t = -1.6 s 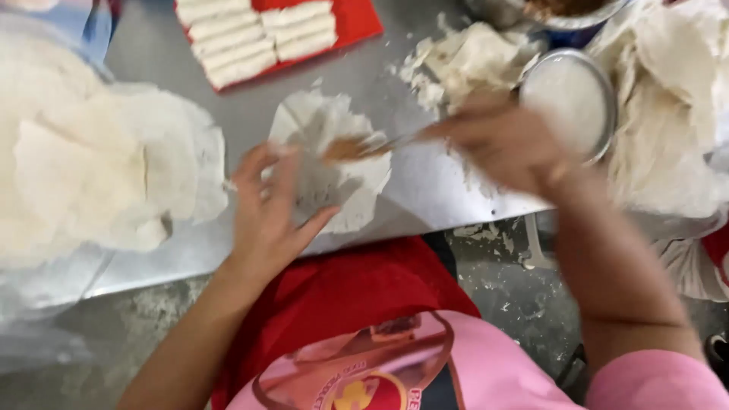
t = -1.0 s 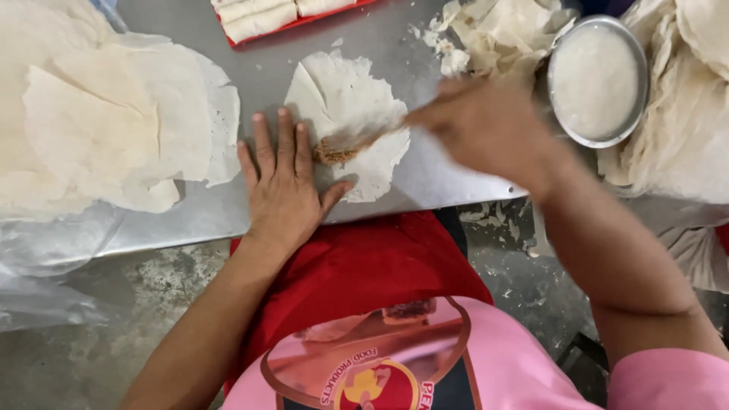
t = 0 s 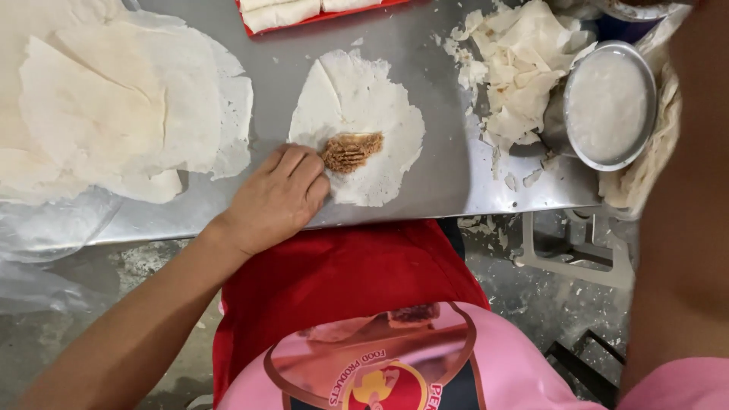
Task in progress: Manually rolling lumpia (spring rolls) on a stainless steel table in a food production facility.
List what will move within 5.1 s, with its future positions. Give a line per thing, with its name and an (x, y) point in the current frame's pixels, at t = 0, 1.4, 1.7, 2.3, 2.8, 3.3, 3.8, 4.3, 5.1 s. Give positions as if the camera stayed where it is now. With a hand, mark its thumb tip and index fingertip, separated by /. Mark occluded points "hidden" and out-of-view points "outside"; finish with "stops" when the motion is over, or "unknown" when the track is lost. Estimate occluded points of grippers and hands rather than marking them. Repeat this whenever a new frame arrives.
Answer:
lumpia wrapper with filling: (357, 128) (362, 113) (362, 111) (342, 154) (357, 143) (356, 146) (354, 155) (355, 145) (350, 147)
left hand: (324, 189)/(312, 185) (315, 139)/(323, 126) (315, 129)/(320, 123) (296, 195)/(304, 182) (358, 200)/(368, 170) (368, 201)/(364, 169) (365, 198)/(363, 171) (368, 202)/(366, 171) (371, 206)/(367, 173)
right hand: (560, 89)/(589, 26) (400, 147)/(397, 143) (416, 129)/(412, 133) (371, 182)/(356, 168) (381, 181)/(366, 155) (366, 162)/(342, 102) (341, 105)/(340, 122) (339, 88)/(332, 89) (343, 159)/(319, 98)

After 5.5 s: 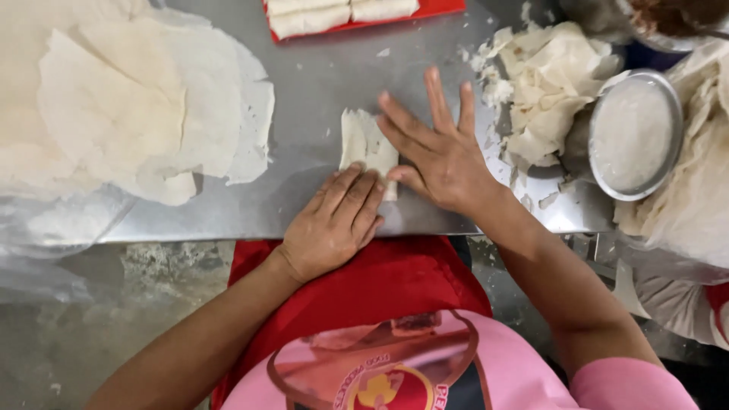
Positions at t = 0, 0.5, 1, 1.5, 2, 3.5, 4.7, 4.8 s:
lumpia wrapper with filling: (369, 154) (373, 148) (366, 151) (370, 147) (370, 145) (375, 115) (388, 126) (393, 122)
left hand: (385, 219)/(382, 184) (393, 238)/(366, 147) (353, 170)/(348, 164) (367, 168)/(358, 146) (362, 166)/(361, 146) (360, 75)/(358, 45) (379, 137)/(388, 100) (383, 139)/(391, 100)
right hand: (386, 173)/(379, 112) (373, 205)/(376, 195) (375, 170)/(374, 168) (379, 171)/(381, 165) (382, 161)/(378, 153) (390, 86)/(389, 83) (401, 134)/(391, 110) (404, 133)/(396, 107)

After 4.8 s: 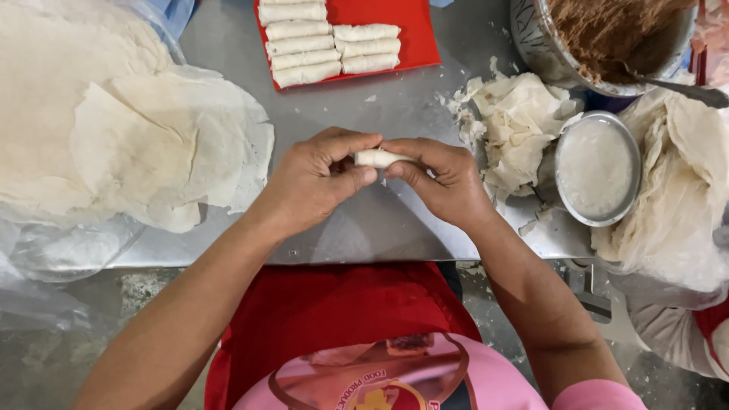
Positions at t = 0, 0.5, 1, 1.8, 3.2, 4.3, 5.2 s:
lumpia wrapper with filling: (379, 158) (421, 166) (447, 189) (432, 181) (365, 172) (364, 169) (370, 152)
left hand: (371, 173)/(377, 140) (395, 173)/(399, 112) (418, 192)/(427, 117) (419, 187)/(393, 118) (351, 174)/(354, 166) (351, 167)/(353, 154) (350, 157)/(361, 143)
right hand: (389, 168)/(382, 147) (549, 181)/(565, 166) (443, 201)/(435, 184) (417, 203)/(461, 153) (387, 202)/(366, 136) (373, 168)/(371, 165) (377, 159)/(377, 147)

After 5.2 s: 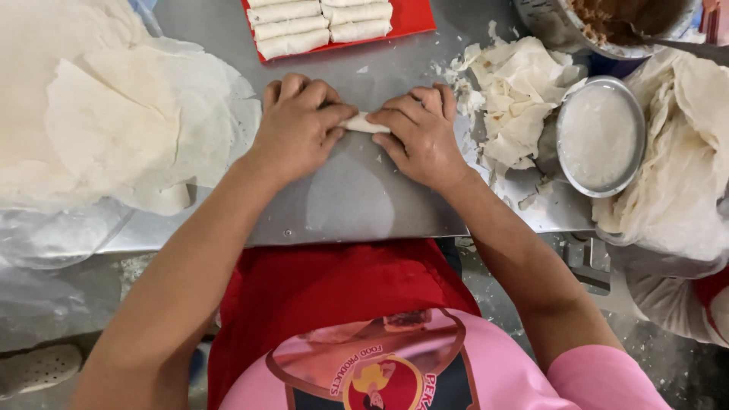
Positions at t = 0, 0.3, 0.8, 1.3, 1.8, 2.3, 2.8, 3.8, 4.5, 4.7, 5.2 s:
lumpia wrapper with filling: (363, 123) (371, 126) (355, 56) outside outside outside outside outside hidden hidden hidden
thin round lumpia wrapper: hidden hidden hidden hidden hidden hidden (188, 102) (355, 148) (355, 146) (351, 138) (427, 147)
thin round lumpia wrapper: (219, 116) (219, 116) (219, 116) (219, 116) (219, 116) (219, 116) (176, 105) (343, 138) (344, 140) (339, 132) (422, 150)
left hand: (343, 130)/(353, 114) (349, 121)/(357, 105) (342, 66)/(347, 46) (344, 14)/outside (384, 51)/outside (378, 39)/outside (291, 149)/(257, 92) (273, 103)/(283, 93) (314, 130)/(296, 83) (385, 191)/(385, 172) (391, 113)/(394, 112)
right hand: (371, 129)/(370, 118) (393, 117)/(385, 105) (374, 71)/(365, 43) outside outside outside (526, 69)/(533, 54) (519, 75)/(503, 73) (517, 51)/(531, 63) (549, 41)/(545, 50) (569, 32)/(559, 37)

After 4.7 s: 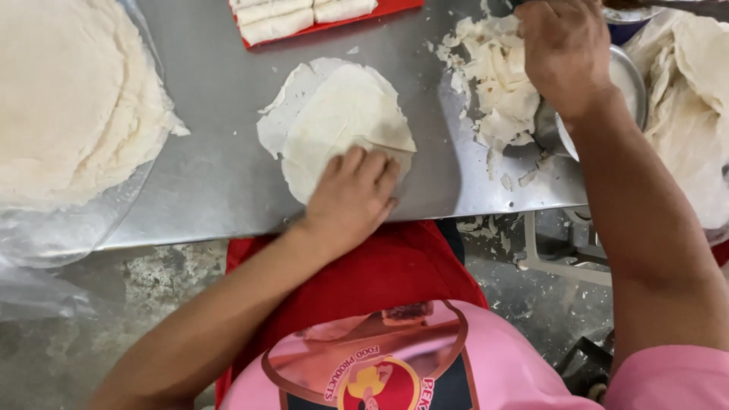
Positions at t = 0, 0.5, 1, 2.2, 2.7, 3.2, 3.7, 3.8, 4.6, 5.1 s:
thin round lumpia wrapper: (345, 131) (421, 135) (351, 131) (331, 120) (323, 119) (325, 117) (348, 124) (353, 138) (373, 166) (383, 166)
thin round lumpia wrapper: (333, 125) (417, 138) (348, 132) (327, 120) (305, 120) (307, 113) (328, 107) (328, 121) (351, 168) (355, 168)
left hand: (382, 183)/(382, 163) (383, 102)/(386, 101) (261, 107)/(287, 102) (366, 174)/(371, 172) (365, 150)/(341, 102) (352, 143)/(346, 116) (336, 141)/(330, 114) (359, 145)/(341, 111) (348, 129)/(351, 106) (349, 135)/(359, 115)
right hand: (542, 19)/(538, 29) (562, 8)/(553, 14) outside/(585, 35) (408, 126)/(404, 135) (381, 154)/(380, 145) (380, 152)/(381, 145) (390, 133)/(391, 124) (379, 140)/(379, 131) (385, 135)/(378, 122) (398, 125)/(395, 111)

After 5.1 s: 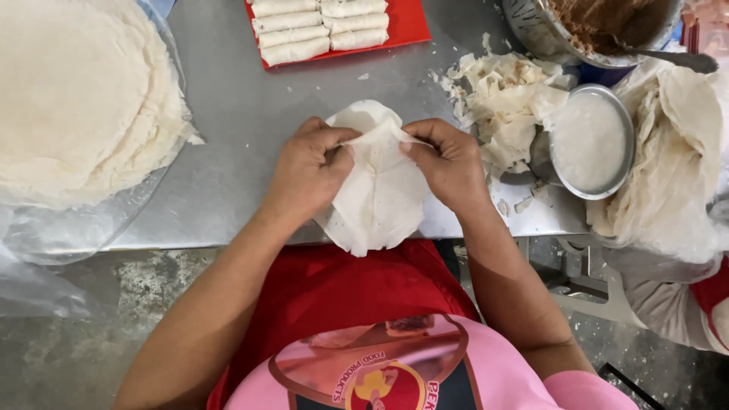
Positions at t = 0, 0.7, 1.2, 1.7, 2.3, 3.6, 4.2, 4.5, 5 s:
metal fork: (666, 56) (666, 56) (666, 56) (666, 56) (666, 56) (666, 56) (666, 56) (651, 41) hidden
thin round lumpia wrapper: (385, 182) (388, 152) (416, 129) (429, 33) (375, 151) (363, 155) (373, 151) stops
thin round lumpia wrapper: (359, 182) (365, 154) (321, 132) (151, 76) (140, 99) stops
left hand: (355, 152)/(365, 134) (345, 116)/(340, 107) (262, 95)/(253, 85) (193, 92)/(126, 51) (333, 144)/(310, 113) (376, 245)/(393, 210) (375, 245)/(402, 223) (382, 243)/(403, 209) (390, 245)/(411, 216)
right hand: (401, 145)/(398, 132) (414, 104)/(404, 111) (473, 91)/(462, 98) (435, 70)/(428, 54) (376, 228)/(377, 196) (376, 140)/(382, 81) (422, 120)/(427, 73) (664, 64)/(649, 40) outside

